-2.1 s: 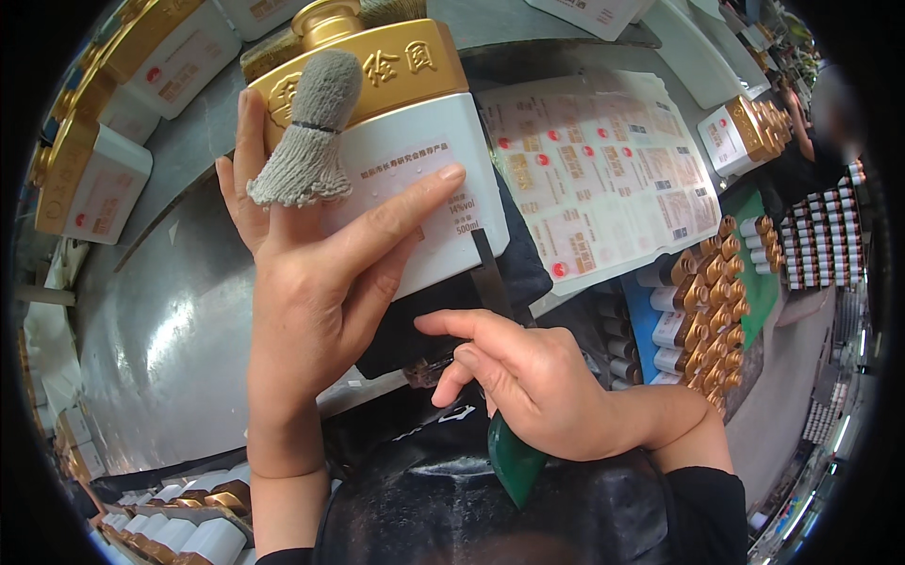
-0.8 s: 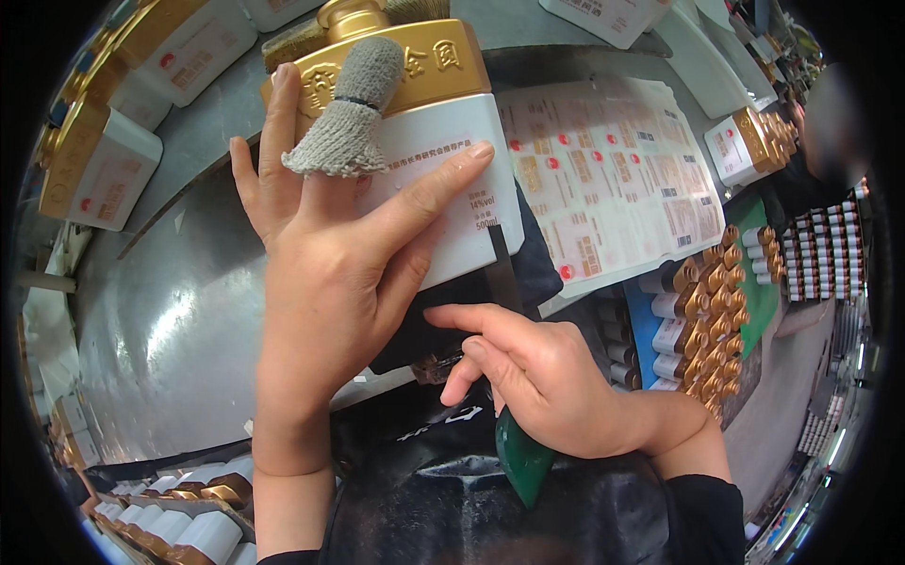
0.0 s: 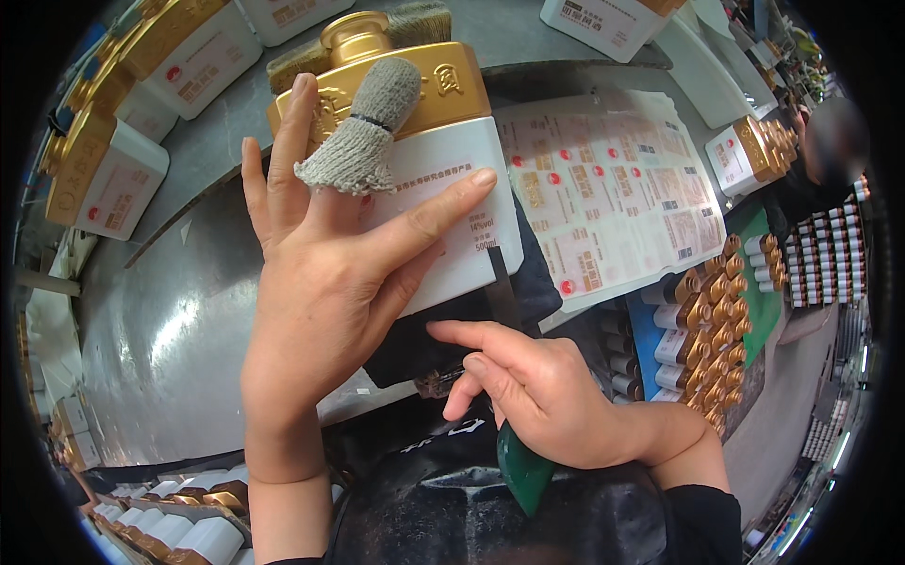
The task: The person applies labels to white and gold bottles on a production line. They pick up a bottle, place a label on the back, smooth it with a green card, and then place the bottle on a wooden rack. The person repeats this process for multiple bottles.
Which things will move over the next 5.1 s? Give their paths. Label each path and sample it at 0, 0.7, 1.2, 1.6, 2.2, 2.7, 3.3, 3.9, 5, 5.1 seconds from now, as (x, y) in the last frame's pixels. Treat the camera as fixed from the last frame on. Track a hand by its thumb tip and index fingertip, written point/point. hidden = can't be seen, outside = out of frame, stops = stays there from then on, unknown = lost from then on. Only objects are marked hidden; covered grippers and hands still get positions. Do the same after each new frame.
green scraper card: (523, 465) (524, 463) (609, 326) (573, 311) (573, 304) (560, 277) (560, 304) (498, 237) (557, 177) (504, 234)
notched dark metal gauge: (503, 291) (505, 290) (595, 117) (532, 114) (523, 113) (531, 76) (535, 104) (639, 93) (748, 149) (682, 293)
right hand: (477, 374)/(446, 329) (472, 369)/(446, 330) (543, 221)/(549, 226) (483, 228)/(529, 223) (479, 229)/(530, 222) (473, 191)/(531, 187) (482, 237)/(536, 213) (512, 205)/(477, 131) (575, 233)/(541, 226) (548, 259)/(512, 265)

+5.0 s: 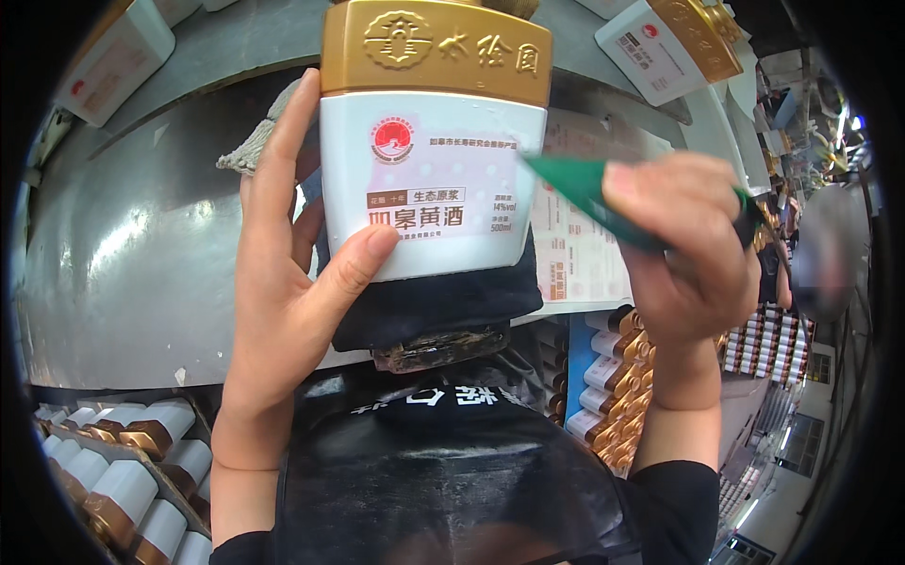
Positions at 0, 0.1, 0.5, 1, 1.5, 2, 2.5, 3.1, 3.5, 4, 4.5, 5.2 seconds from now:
green scraper card: (594, 191) (525, 225) (388, 288) (413, 226) (482, 369) (427, 351) (426, 353) (417, 446) (443, 532) (526, 361) (583, 155) (606, 354)
notched dark metal gauge: (766, 233) (677, 328) (600, 371) (611, 304) (549, 287) (488, 268) (488, 265) (496, 351) (503, 387) (495, 385) (701, 140) (644, 292)
left hand: (387, 218)/(317, 93) (354, 209)/(312, 95) (255, 200)/(273, 122) (262, 218)/(273, 140) (253, 210)/(264, 127) (251, 212)/(254, 117) (305, 217)/(311, 101) (320, 312)/(335, 245) (504, 435)/(505, 412) (517, 379)/(555, 368) (379, 250)/(358, 150) (434, 357)/(406, 216)
right hand: (586, 245)/(574, 231) (554, 262)/(533, 259) (478, 218)/(417, 204) (468, 239)/(440, 224) (470, 381)/(492, 354) (423, 356)/(442, 330) (424, 347)/(447, 332) (422, 463)/(429, 415) (461, 541)/(451, 510) (479, 419)/(480, 412) (570, 152)/(600, 114) (601, 325)/(590, 317)

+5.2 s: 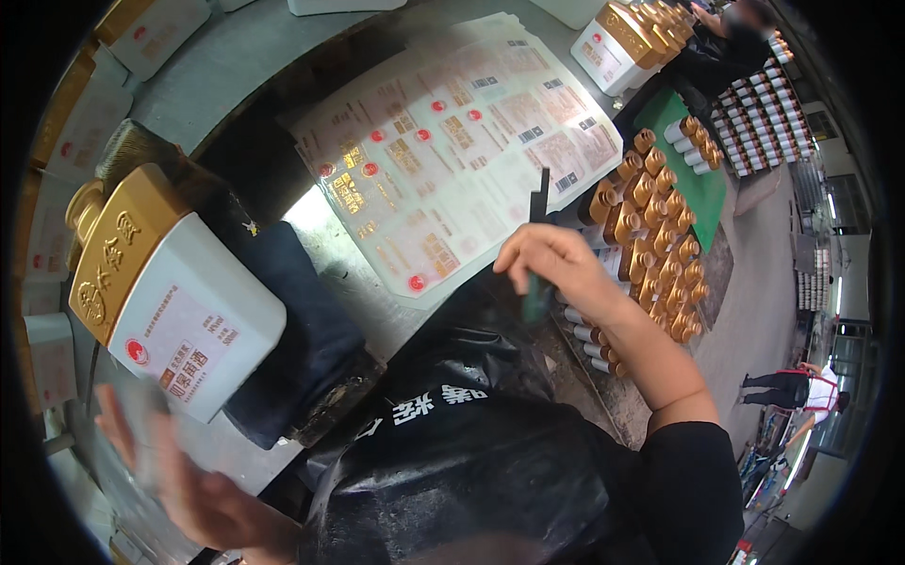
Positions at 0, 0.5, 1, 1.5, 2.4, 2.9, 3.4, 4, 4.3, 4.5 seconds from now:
green scraper card: (536, 297) (545, 281) (557, 281) (568, 280) (216, 182) (175, 176) (178, 154) (173, 154) (174, 153) (184, 151)
notched dark metal gauge: (540, 201) (513, 195) (536, 219) (594, 186) (129, 276) (116, 51) (100, 80) (92, 96) stops
small neck label: hidden hidden hidden (529, 217) (104, 222) (125, 214) (131, 222) stops
left hand: (235, 461)/(182, 377) (159, 428)/(113, 369) (162, 434)/(108, 359) (203, 385)/(152, 323) (90, 236)/(99, 218) (105, 238)/(118, 211) (126, 249)/(121, 220) stops
right hand: (508, 271)/(494, 268) (513, 232)/(488, 207) (517, 240)/(519, 227) (534, 223)/(529, 223) (170, 234)/(91, 212) (133, 188)/(121, 157) (132, 204)/(125, 167) (132, 210)/(121, 168) (131, 210)/(123, 168) (138, 200)/(128, 165)

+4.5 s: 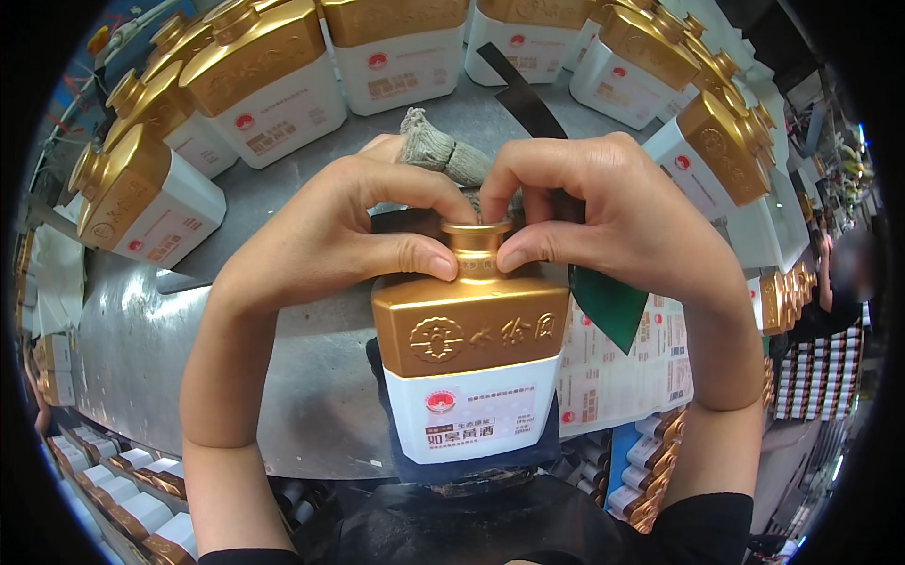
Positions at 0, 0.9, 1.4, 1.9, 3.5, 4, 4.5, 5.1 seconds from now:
green scraper card: (611, 305) (647, 393) (648, 417) (631, 444) hidden hidden hidden (586, 518)
notched dark metal gauge: (520, 96) (690, 218) (688, 325) (672, 329) (721, 367) (710, 392) (675, 456) (681, 408)
left hand: (460, 287)/(449, 238) (417, 347)/(423, 259) (467, 319)/(460, 249) (470, 285)/(477, 230) (546, 6)/outside unknown
right hand: (503, 260)/(511, 214) (621, 299)/(598, 272) (627, 383)/(620, 353) (637, 381)/(627, 355) (684, 378)/(674, 370) (608, 393)/(586, 388) (589, 480)/(567, 465) (536, 475)/(513, 466)

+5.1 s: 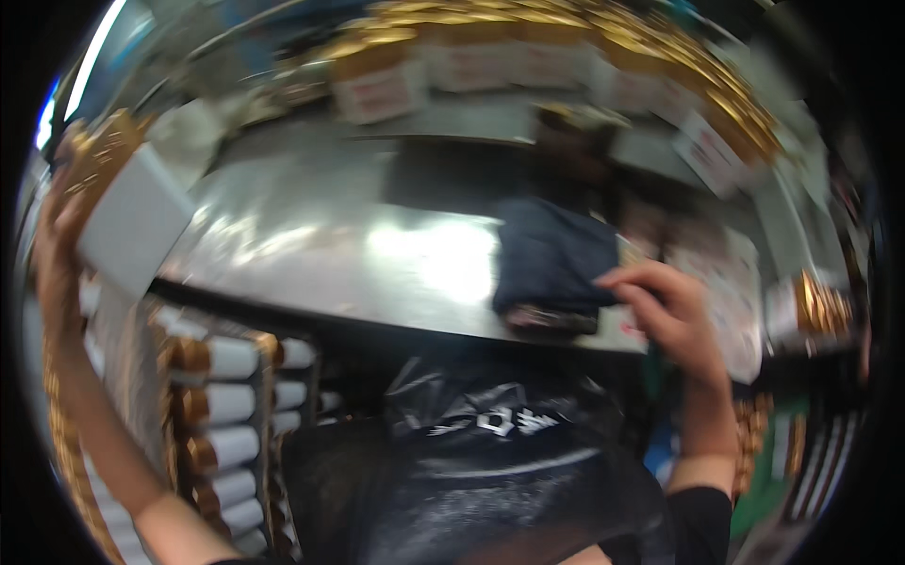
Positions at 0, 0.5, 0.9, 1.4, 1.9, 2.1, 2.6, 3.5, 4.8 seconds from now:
white and gold bottle: (124, 205) (626, 191) (568, 184) (578, 188) stops
green scraper card: (656, 367) (693, 422) (686, 389) (702, 419) hidden hidden hidden (644, 293) (637, 288)
notched dark metal gauge: (729, 320) (730, 357) (710, 331) (748, 377) (736, 398) (729, 403) (751, 285) hidden (675, 178)
clear label with text and barcode: hidden (725, 355) (725, 355) (725, 355) (720, 360) (720, 363) (692, 300) (587, 222) (582, 219)
left hand: (84, 202)/(80, 165) (562, 128)/(523, 70) (480, 158)/(473, 162) (497, 150)/(496, 163) (479, 151)/(473, 141) (485, 134)/(470, 108) (536, 295)/(574, 293) (578, 221)/(542, 137) (579, 216)/(538, 133)
right hand: (621, 293)/(605, 284) (700, 371)/(693, 365) (693, 345)/(700, 323) (714, 377)/(724, 358) (709, 392)/(728, 364) (714, 393)/(723, 371) (698, 307)/(695, 305) (612, 241)/(641, 191) (602, 239)/(637, 175)

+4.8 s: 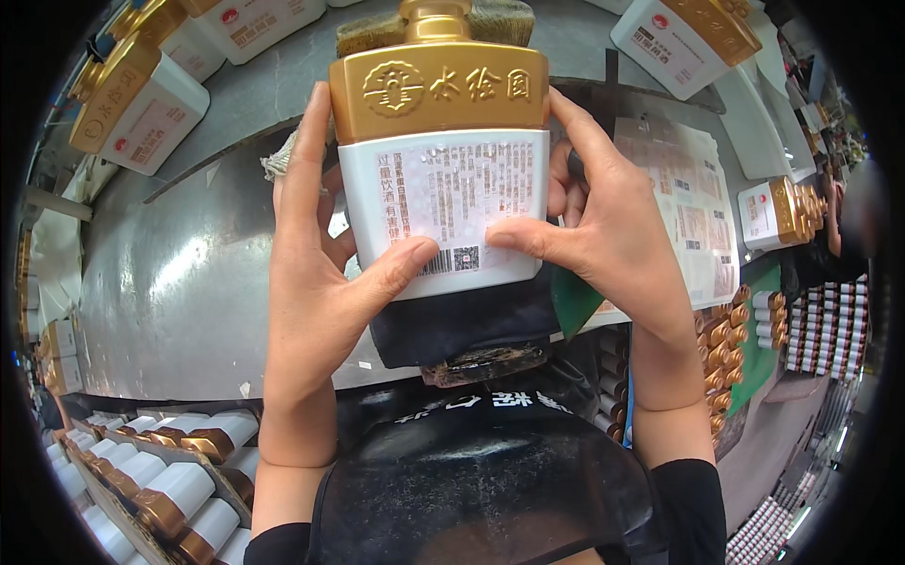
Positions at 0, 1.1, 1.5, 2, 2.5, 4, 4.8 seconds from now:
green scraper card: (574, 299) (576, 285) (576, 312) (578, 315) (645, 146) (499, 307) (461, 127)
notched dark metal gauge: (608, 96) (604, 86) (599, 112) (599, 118) (728, 85) (629, 393) (748, 181)
left hand: (442, 240)/(328, 99) (391, 184)/(323, 92) (429, 259)/(333, 127) (432, 265)/(337, 131) (441, 265)/(346, 134) (330, 247)/(330, 189) (305, 261)/(315, 205)
right hand: (498, 233)/(535, 98) (506, 192)/(532, 96) (505, 242)/(534, 116) (504, 238)/(536, 120) (681, 71)/(641, 59) (523, 334)/(493, 334) (496, 165)/(462, 136)

